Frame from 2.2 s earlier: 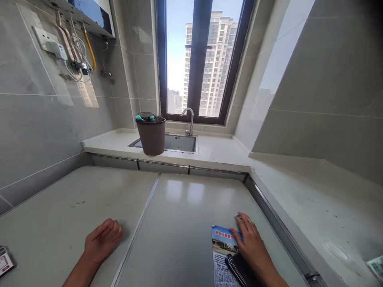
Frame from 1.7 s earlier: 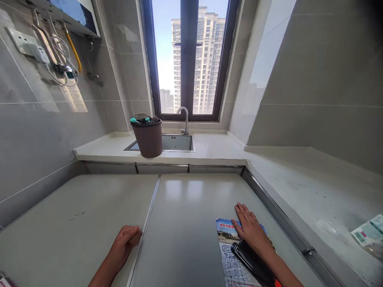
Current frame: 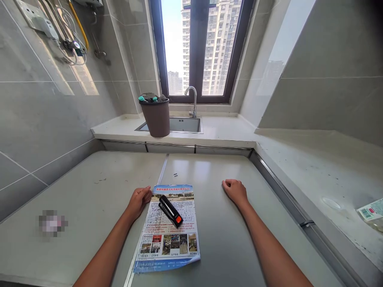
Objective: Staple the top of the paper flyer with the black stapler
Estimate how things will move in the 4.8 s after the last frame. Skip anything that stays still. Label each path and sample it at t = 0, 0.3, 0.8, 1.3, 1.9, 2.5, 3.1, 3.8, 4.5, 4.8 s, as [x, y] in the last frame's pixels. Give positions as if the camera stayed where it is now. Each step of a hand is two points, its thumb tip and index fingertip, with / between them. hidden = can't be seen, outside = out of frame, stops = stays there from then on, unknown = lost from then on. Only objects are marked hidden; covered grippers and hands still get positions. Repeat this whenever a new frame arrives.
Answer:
black stapler with orange button: [171, 210] [171, 210] [171, 210] [170, 210] [209, 206] [209, 198] stops
printed paper flyer: [169, 226] [169, 226] [169, 226] [169, 227] [210, 223] [210, 223] [209, 228] stops
left hand: [151, 186]/[141, 199] [151, 186]/[141, 198] [151, 186]/[142, 198] [152, 187]/[141, 198] [154, 187]/[143, 199] [193, 197]/[201, 191] [196, 203]/[198, 194] [196, 205]/[195, 197] stops
right hand: [224, 182]/[228, 190] [224, 182]/[228, 190] [222, 181]/[227, 189] [172, 216]/[174, 205] [212, 218]/[212, 210] [213, 204]/[212, 201] [212, 199]/[209, 194] [222, 192]/[222, 201] [220, 190]/[228, 202] [220, 189]/[226, 200]

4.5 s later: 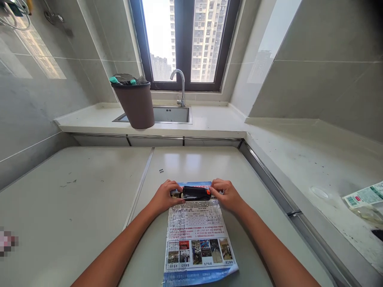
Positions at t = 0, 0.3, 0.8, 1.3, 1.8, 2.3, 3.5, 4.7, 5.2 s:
black stapler with orange button: [196, 193] [196, 193] [196, 193] [194, 189] [196, 190] [206, 186] [198, 193] [201, 194] [201, 194]
left hand: [184, 201]/[182, 194] [184, 201]/[183, 194] [184, 195]/[183, 190] [175, 177]/[179, 182] [178, 181]/[182, 181] [177, 187]/[181, 184] [192, 208]/[192, 209] [163, 180]/[167, 180] [175, 183]/[179, 181]
right hand: [209, 187]/[217, 199] [209, 185]/[215, 196] [198, 198]/[197, 192] [205, 194]/[194, 190] [205, 195]/[193, 194] [206, 190]/[206, 186] [197, 209]/[189, 209] [226, 174]/[225, 175] [222, 174]/[221, 179]

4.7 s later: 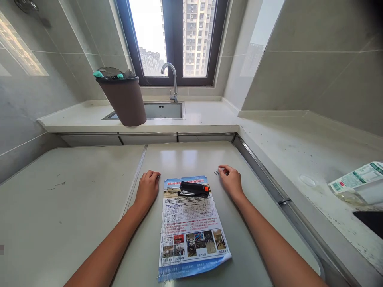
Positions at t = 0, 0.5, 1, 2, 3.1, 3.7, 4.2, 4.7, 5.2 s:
black stapler with orange button: [194, 189] [194, 189] [193, 189] [190, 189] [206, 178] [218, 176] [217, 180] stops
pair of short staple strips: [217, 172] [214, 168] [214, 164] stops
left hand: [156, 178]/[161, 177] [167, 180]/[172, 178] [173, 185]/[175, 184] [177, 191]/[178, 190] [180, 190]/[181, 183] [171, 185]/[175, 180] stops
right hand: [219, 167]/[218, 169] [215, 168]/[214, 173] [192, 191]/[191, 183] [189, 194]/[188, 185] [204, 182]/[203, 174] [216, 179]/[212, 171] [212, 182]/[205, 176] [210, 184]/[202, 179] [212, 186]/[205, 185]

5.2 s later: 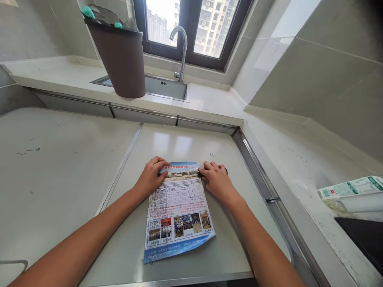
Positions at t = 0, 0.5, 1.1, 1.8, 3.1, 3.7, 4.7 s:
black stapler with orange button: [211, 173] [219, 165] [192, 179] [215, 185] [216, 184] [216, 184] [153, 184]
printed paper flyer: [178, 207] [178, 206] [189, 201] [212, 204] [212, 203] [212, 203] [145, 205]
pair of short staple strips: [211, 155] [211, 155] [211, 155] [211, 155] [211, 155] [211, 155] [154, 151]
left hand: [166, 172]/[170, 167] [168, 172]/[171, 169] [154, 154]/[156, 163] [137, 147]/[136, 160] [138, 149]/[131, 165] [137, 150]/[129, 165] [101, 141]/[101, 158]
right hand: [207, 176]/[199, 174] [223, 169]/[222, 166] [197, 187]/[197, 184] [217, 175]/[218, 179] [226, 159]/[229, 170] [216, 162]/[212, 157] [150, 166]/[148, 156]

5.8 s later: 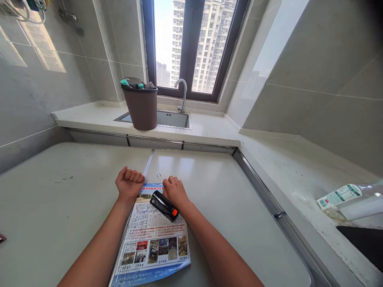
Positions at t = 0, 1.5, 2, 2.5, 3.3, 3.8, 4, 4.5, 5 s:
black stapler with orange button: [165, 206] [164, 204] [191, 203] [193, 195] [195, 193] stops
printed paper flyer: [154, 230] [157, 229] [188, 228] [191, 229] stops
left hand: [128, 166]/[126, 181] [133, 166]/[128, 180] [178, 183]/[166, 193] [179, 183]/[176, 192] [180, 202]/[182, 195] [181, 202]/[180, 195] [181, 202]/[180, 196] [182, 202]/[179, 197] [183, 199]/[179, 196]
right hand: [165, 188]/[164, 187] [161, 209]/[162, 201] [190, 208]/[191, 203] [192, 199]/[187, 186] [205, 191]/[197, 191] [205, 192]/[196, 193] [205, 192]/[195, 192] [204, 191]/[195, 192] [195, 199]/[192, 191]

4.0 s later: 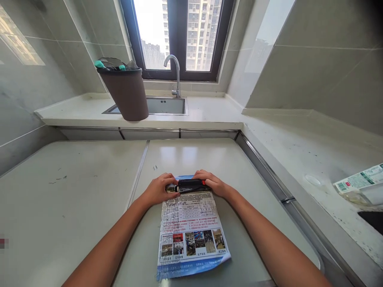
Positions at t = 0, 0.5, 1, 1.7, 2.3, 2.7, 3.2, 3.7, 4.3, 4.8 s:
black stapler with orange button: [192, 186] [193, 185] [191, 185] [190, 182] [200, 175] [199, 186] [198, 190] stops
pair of short staple strips: hidden hidden hidden hidden [164, 173] [160, 169] hidden hidden hidden [218, 161]
left hand: [179, 194]/[178, 187] [180, 194]/[176, 189] [180, 191]/[177, 188] [166, 169]/[173, 171] [164, 171]/[168, 168] [165, 169]/[167, 165] [175, 180]/[177, 178] [178, 185]/[179, 184] [158, 175]/[165, 169] [154, 175]/[160, 166]
right hand: [203, 182]/[192, 183] [203, 181]/[192, 183] [193, 191]/[190, 182] [195, 185]/[185, 184] [202, 177]/[197, 172] [196, 190]/[195, 183] [191, 191]/[186, 181] [188, 193]/[180, 188] [218, 165]/[212, 161] [219, 165]/[217, 160]

